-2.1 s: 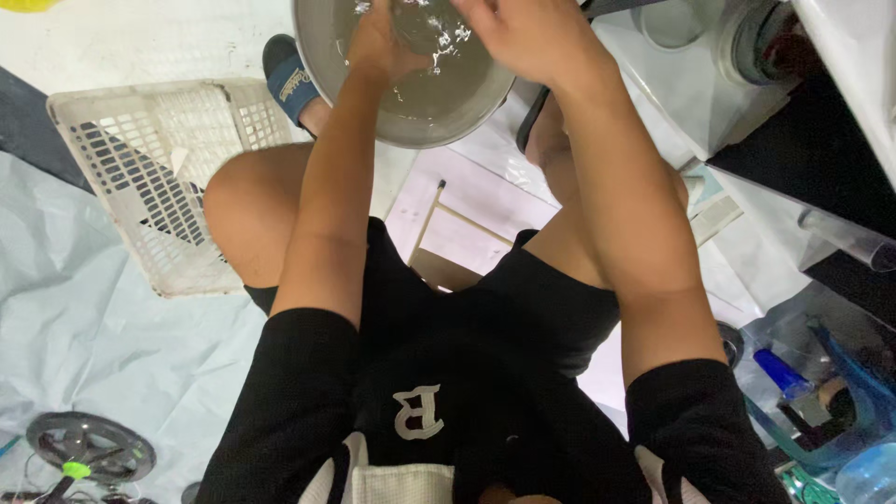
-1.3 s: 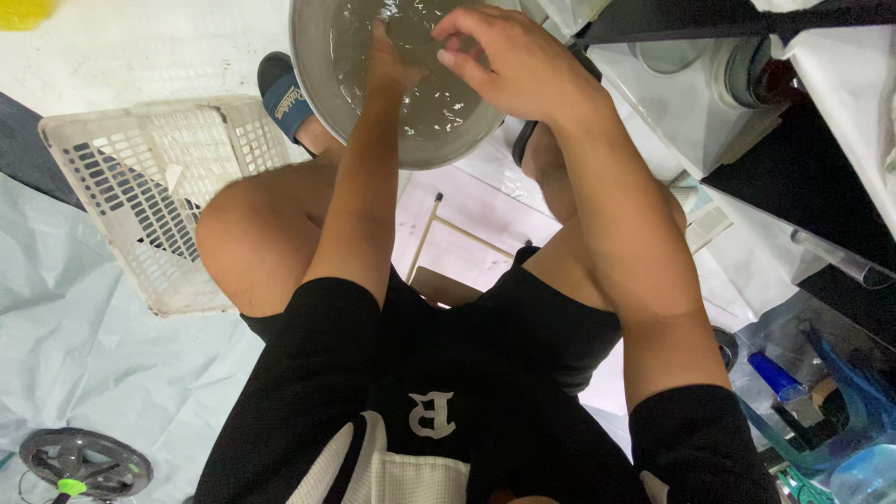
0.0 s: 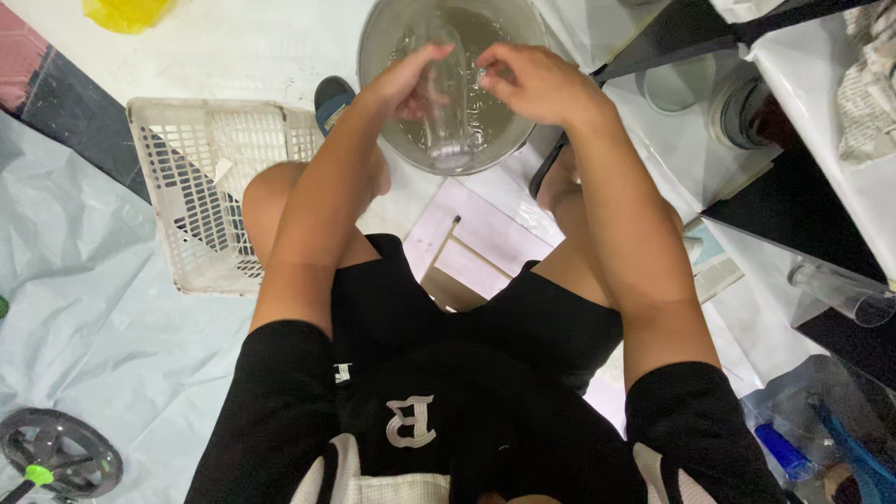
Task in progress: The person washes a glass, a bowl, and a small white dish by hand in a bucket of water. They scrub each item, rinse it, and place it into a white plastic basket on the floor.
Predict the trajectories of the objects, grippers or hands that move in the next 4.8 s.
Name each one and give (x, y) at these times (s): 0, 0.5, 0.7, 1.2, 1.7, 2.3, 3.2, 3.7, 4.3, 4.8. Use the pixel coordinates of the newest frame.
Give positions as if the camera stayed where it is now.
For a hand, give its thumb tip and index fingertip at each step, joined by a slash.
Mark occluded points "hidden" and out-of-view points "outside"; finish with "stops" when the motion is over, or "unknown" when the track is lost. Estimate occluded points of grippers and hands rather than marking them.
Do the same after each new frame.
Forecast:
tall clear drinking glass: (442, 98) (457, 76) (443, 60) (444, 55) (457, 77) (439, 70) (448, 75) (335, 118) (121, 201) (53, 344)
left hand: (450, 43)/(441, 77) (432, 5)/(453, 28) (446, 26)/(443, 39) (449, 29)/(443, 19) (465, 45)/(469, 38) (471, 45)/(447, 26) (486, 69)/(455, 30) unknown
right hand: (482, 81)/(484, 62) (453, 76)/(466, 57) (438, 118)/(477, 49) (443, 121)/(468, 73) (448, 97)/(455, 82) (487, 98)/(494, 75) (511, 64)/(530, 35) (466, 121)/(473, 36) (289, 226)/(258, 183) (199, 308)/(163, 272)

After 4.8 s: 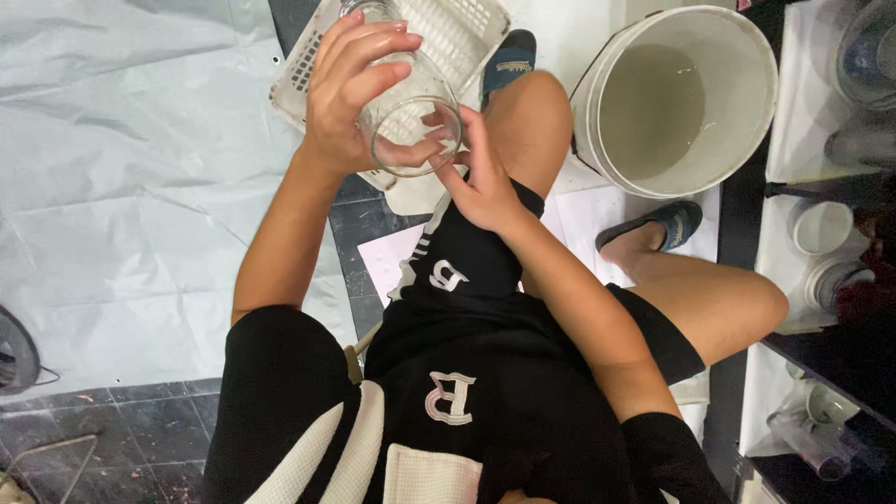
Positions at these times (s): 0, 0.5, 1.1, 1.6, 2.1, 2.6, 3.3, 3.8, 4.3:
tall clear drinking glass: (400, 101) (366, 55) (370, 103) (364, 132) hidden hidden hidden hidden hidden
left hand: (446, 128)/(400, 67) (403, 86)/(352, 11) (388, 123)/(363, 74) (377, 150)/(359, 105) (404, 137)/(376, 75) (531, 66)/(554, 23) unknown
right hand: (437, 160)/(448, 108) (419, 146)/(430, 99) (394, 158)/(389, 130) (375, 168)/(369, 146) (388, 163)/(380, 125) (568, 149)/(577, 106) (813, 225)/(841, 204) (859, 222)/(864, 196) (856, 222)/(852, 181)

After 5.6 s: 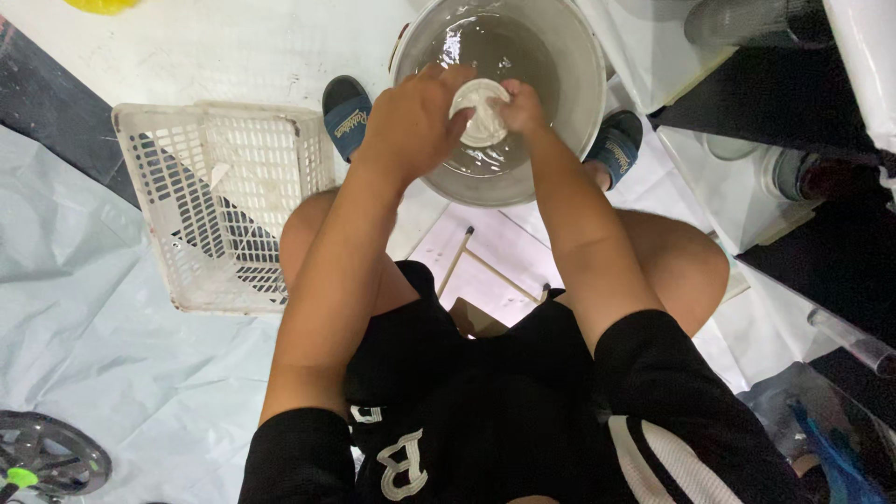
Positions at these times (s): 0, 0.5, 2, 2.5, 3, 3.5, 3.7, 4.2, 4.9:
small white dish with brown patterned outside: (480, 112) (488, 109) (511, 100) (516, 115) (492, 113) (481, 117) (494, 114) (499, 93) (512, 107)
left hand: (469, 113)/(471, 73) (454, 91)/(451, 65) (488, 114)/(483, 75) (496, 112)/(492, 79) (491, 104)/(484, 70) (463, 86)/(464, 63) (479, 93)/(461, 64) (492, 65)/(489, 54) (494, 92)/(490, 68)
right hand: (469, 85)/(476, 71) (495, 89)/(499, 74) (520, 92)/(518, 66) (512, 98)/(520, 84) (478, 89)/(495, 70) (477, 94)/(480, 83) (505, 96)/(514, 84) (506, 73)/(502, 66) (525, 83)/(525, 69)

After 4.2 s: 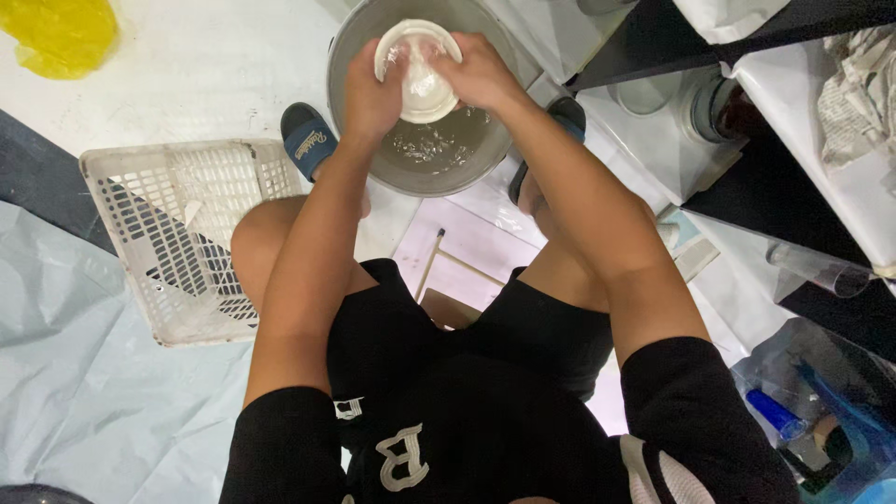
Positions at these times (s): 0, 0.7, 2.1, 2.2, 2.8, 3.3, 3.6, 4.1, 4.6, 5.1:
small white dish with brown patterned outside: (419, 70) (434, 82) (443, 84) (443, 91) (426, 110) (418, 98) (427, 100) (436, 82) (429, 81) (419, 80)
left hand: (405, 44)/(403, 36) (412, 68)/(405, 48) (422, 110)/(410, 78) (422, 99)/(410, 74) (399, 82)/(395, 64) (377, 61)/(369, 43) (402, 71)/(385, 59) (419, 79)/(406, 50) (419, 86)/(398, 49) (389, 100)/(391, 62)
right hand: (419, 48)/(418, 46) (441, 57)/(440, 46) (464, 79)/(449, 61) (450, 88)/(439, 70) (404, 91)/(410, 86) (417, 81)/(418, 70) (436, 88)/(437, 71) (434, 56)/(431, 41) (424, 61)/(425, 49) (442, 82)/(418, 60)

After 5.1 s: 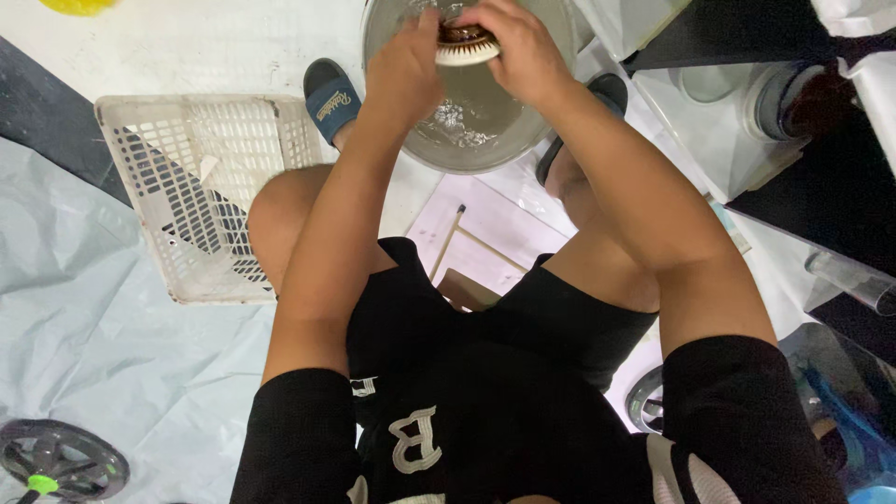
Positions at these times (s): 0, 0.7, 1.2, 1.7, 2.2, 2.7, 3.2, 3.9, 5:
small white dish with brown patterned outside: (465, 45) (462, 74) (453, 80) (470, 61) (473, 42) (472, 60) (468, 47) (474, 26) (462, 97)
left hand: (429, 65)/(435, 22) (454, 62)/(445, 34) (430, 46)/(432, 26) (444, 52)/(435, 24) (460, 21)/outside (464, 50)/(457, 24) (454, 65)/(441, 10) (452, 73)/(429, 8) (438, 76)/(443, 47)
right hand: (490, 49)/(468, 22) (450, 64)/(444, 40) (438, 54)/(438, 52) (486, 47)/(482, 32) (481, 18)/(478, 13) (485, 34)/(488, 38) (468, 56)/(468, 18) (496, 35)/outside (442, 74)/(438, 60)

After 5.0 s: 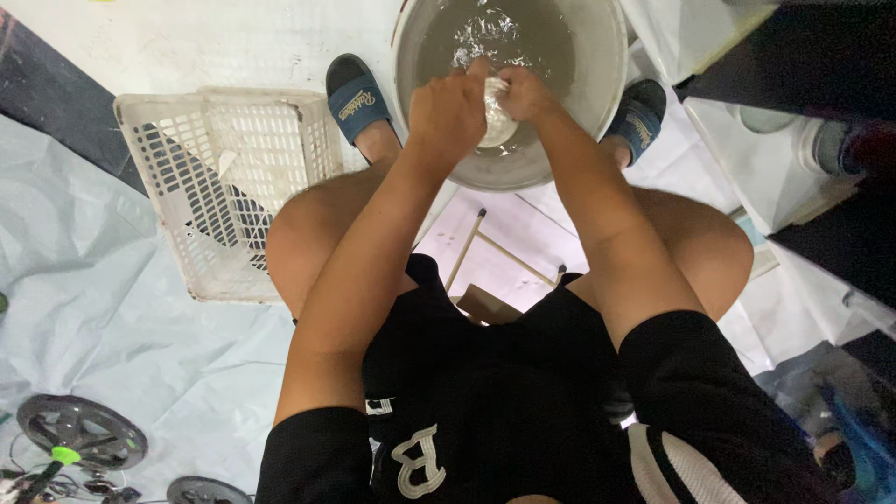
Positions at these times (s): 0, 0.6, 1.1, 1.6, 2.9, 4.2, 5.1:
small white dish with brown patterned outside: (496, 111) (508, 87) (514, 78) (516, 82) (517, 75) (485, 102) (509, 74)
left hand: (473, 92)/(480, 61) (505, 78)/(478, 36) (508, 85)/(501, 46) (497, 71)/(487, 41) (473, 109)/(482, 48) (465, 73)/(449, 33) (502, 57)/(491, 25)
right hand: (476, 86)/(472, 71) (516, 60)/(511, 43) (525, 63)/(528, 46) (533, 60)/(536, 42) (539, 78)/(530, 72) (486, 83)/(490, 74) (513, 55)/(504, 25)

